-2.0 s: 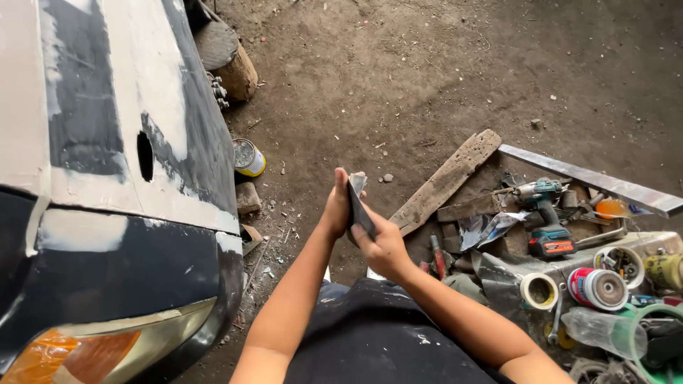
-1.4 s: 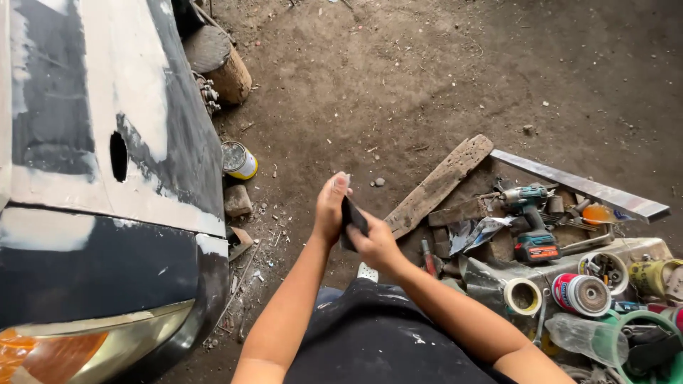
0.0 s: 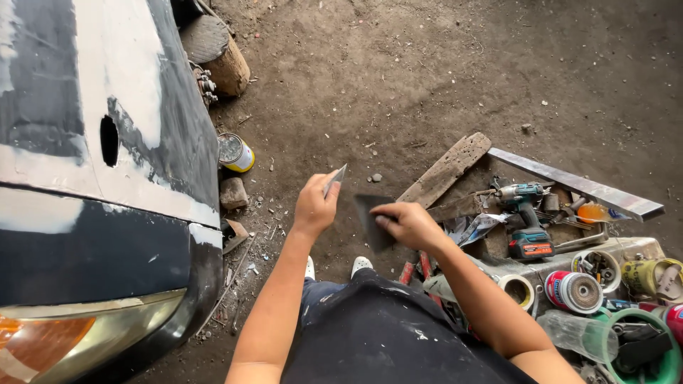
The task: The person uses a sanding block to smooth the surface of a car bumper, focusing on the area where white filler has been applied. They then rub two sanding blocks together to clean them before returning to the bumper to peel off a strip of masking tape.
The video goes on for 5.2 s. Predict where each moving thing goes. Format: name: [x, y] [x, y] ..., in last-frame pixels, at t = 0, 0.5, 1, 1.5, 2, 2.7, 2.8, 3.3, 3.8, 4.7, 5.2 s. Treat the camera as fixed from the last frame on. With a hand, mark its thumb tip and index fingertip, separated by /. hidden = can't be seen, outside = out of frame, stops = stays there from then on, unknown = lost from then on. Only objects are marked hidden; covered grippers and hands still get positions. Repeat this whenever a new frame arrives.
gray metal putty spreader plate: [335, 179] [361, 199] [380, 207] [380, 162] [377, 154] [394, 174] [406, 177] [392, 221] [378, 266] [331, 327] [298, 368]
gray metal putty spreader plate: [376, 220] [376, 198] [393, 205] [416, 158] [406, 155] [402, 182] [406, 189] [382, 228] [383, 290] [377, 371] outside
left hand: [341, 187]/[341, 177] [341, 170]/[346, 161] [357, 197]/[357, 196] [359, 182]/[361, 182] [406, 208]/[404, 191] [384, 181]/[390, 171] [392, 185]/[398, 177] [395, 213]/[401, 195] [385, 236]/[400, 246] [365, 352]/[369, 348] [298, 345]/[315, 357]
right hand: [378, 220]/[373, 208] [378, 199]/[374, 195] [397, 199]/[391, 197] [429, 168]/[402, 157] [414, 166]/[401, 174] [390, 187]/[380, 183] [392, 192]/[385, 189] [372, 234]/[384, 222] [389, 287]/[396, 267] [368, 383]/[372, 358] outside/[302, 380]

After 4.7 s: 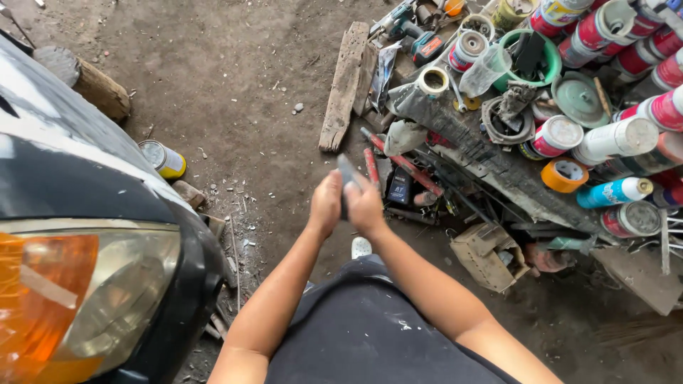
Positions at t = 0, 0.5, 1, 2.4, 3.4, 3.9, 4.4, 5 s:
gray metal putty spreader plate: [299, 182] [290, 217] [260, 232] [308, 268] [339, 281] [322, 253] [334, 268] [340, 314]
gray metal putty spreader plate: [348, 179] [295, 229] [248, 259] [300, 297] [349, 291] [352, 321] [355, 297] [347, 332]
left hand: [329, 172]/[340, 182] [273, 193]/[300, 206] [249, 205]/[281, 208] [318, 248]/[331, 241] [352, 259]/[360, 250] [328, 262]/[336, 245] [333, 259]/[337, 254] [357, 296]/[362, 287]
right hand: [346, 190]/[339, 175] [294, 226]/[290, 209] [250, 260]/[251, 237] [306, 291]/[315, 272] [353, 288]/[352, 268] [368, 291]/[376, 271] [351, 289]/[354, 277] [348, 309]/[348, 300]

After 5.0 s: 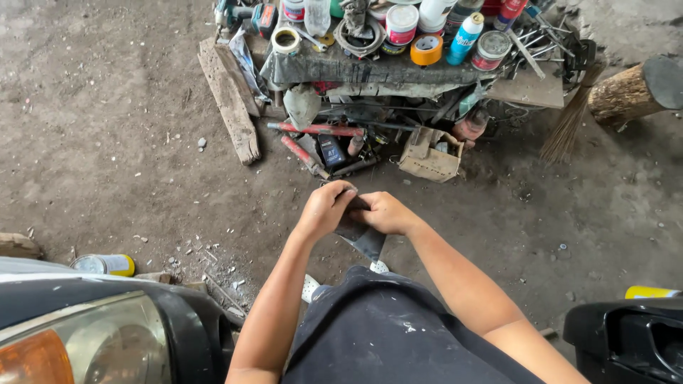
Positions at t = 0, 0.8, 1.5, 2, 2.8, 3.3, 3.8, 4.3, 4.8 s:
gray metal putty spreader plate: [350, 222] [360, 224] [366, 218] [368, 231] [336, 170] [296, 135] [272, 68] [198, 54] [165, 32]
gray metal putty spreader plate: [366, 235] [381, 236] [383, 220] [387, 233] [361, 154] [319, 115] [294, 48] [267, 72] [177, 42]
left hand: [350, 194]/[350, 187] [358, 203]/[358, 191] [331, 204]/[332, 206] [362, 215]/[352, 219] [315, 177]/[318, 183] [346, 171]/[336, 149] [268, 118]/[245, 107] [187, 53]/[187, 47] [147, 39]/[174, 29]
right hand: [354, 216]/[350, 212] [365, 222]/[364, 217] [379, 209]/[377, 210] [377, 221]/[371, 218] [375, 160]/[354, 161] [337, 129]/[329, 134] [307, 55]/[292, 57] [277, 69]/[270, 75] [185, 49]/[172, 30]

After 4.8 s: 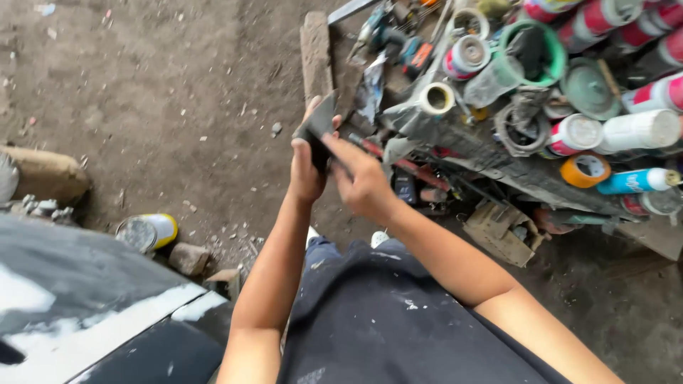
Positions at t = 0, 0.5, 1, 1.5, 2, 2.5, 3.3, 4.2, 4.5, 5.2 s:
gray metal putty spreader plate: [316, 126] [272, 136] [323, 164] [299, 165] [314, 161] [343, 150] [317, 103] [274, 79] [225, 44] outside
gray metal putty spreader plate: [332, 153] [281, 152] [301, 90] [306, 134] [324, 142] [348, 135] [332, 73] [286, 50] [244, 17] outside
left hand: [300, 149]/[320, 109] [258, 143]/[267, 112] [312, 164]/[302, 141] [299, 168]/[283, 155] [263, 176]/[268, 166] [325, 145]/[324, 144] [305, 107]/[305, 107] [259, 79]/[261, 77] [201, 34]/[213, 28] [190, 0]/outside
right hand: [338, 165]/[331, 136] [278, 157]/[273, 142] [304, 96]/[302, 88] [320, 134]/[308, 126] [333, 144]/[325, 146] [353, 135]/[344, 138] [348, 84]/[329, 80] [305, 60]/[279, 52] [261, 29]/[235, 21] [204, 10]/[202, 5]

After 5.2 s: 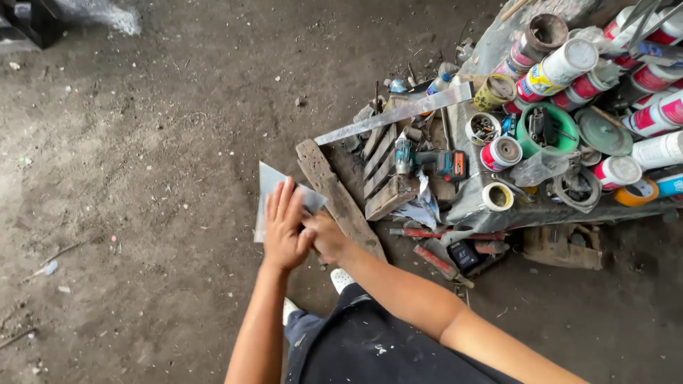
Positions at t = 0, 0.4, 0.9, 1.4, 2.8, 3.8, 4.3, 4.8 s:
gray metal putty spreader plate: [270, 213] [268, 217] [274, 207] [276, 214] [271, 208] [290, 208] [266, 206] [274, 211]
gray metal putty spreader plate: [295, 194] [295, 194] [291, 212] [283, 211] [279, 211] [296, 190] [311, 178] [284, 195]
left hand: [312, 219]/[294, 187] [263, 210]/[276, 187] [275, 198]/[266, 173] [265, 190]/[279, 175] [255, 185]/[276, 177] [278, 190]/[287, 181] [260, 195]/[275, 194] [263, 196]/[266, 184]
right hand: [304, 210]/[292, 203] [308, 202]/[291, 202] [300, 229]/[307, 210] [282, 230]/[280, 205] [281, 219]/[276, 211] [293, 205]/[288, 212] [307, 190]/[302, 184] [282, 210]/[274, 206]

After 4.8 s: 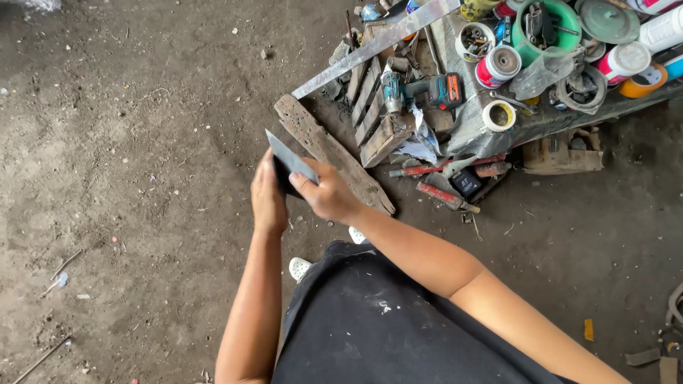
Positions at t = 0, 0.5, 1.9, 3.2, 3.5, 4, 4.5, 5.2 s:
gray metal putty spreader plate: [282, 177] [274, 176] [289, 186] [319, 230] [360, 218] [434, 220] [529, 198] [556, 164]
gray metal putty spreader plate: [292, 160] [285, 167] [304, 170] [355, 209] [392, 204] [460, 209] [553, 182] [555, 146]
left hand: [266, 163]/[264, 148] [251, 163]/[274, 143] [272, 175]/[282, 153] [326, 222]/[316, 206] [360, 215]/[346, 204] [404, 248]/[400, 241] [514, 202]/[504, 200] [676, 171]/[636, 154]
right hand: [294, 179]/[283, 174] [288, 183]/[279, 164] [306, 189]/[296, 185] [354, 189]/[337, 162] [395, 194]/[384, 189] [451, 204]/[437, 201] [545, 179]/[533, 175] [565, 138]/[556, 145]

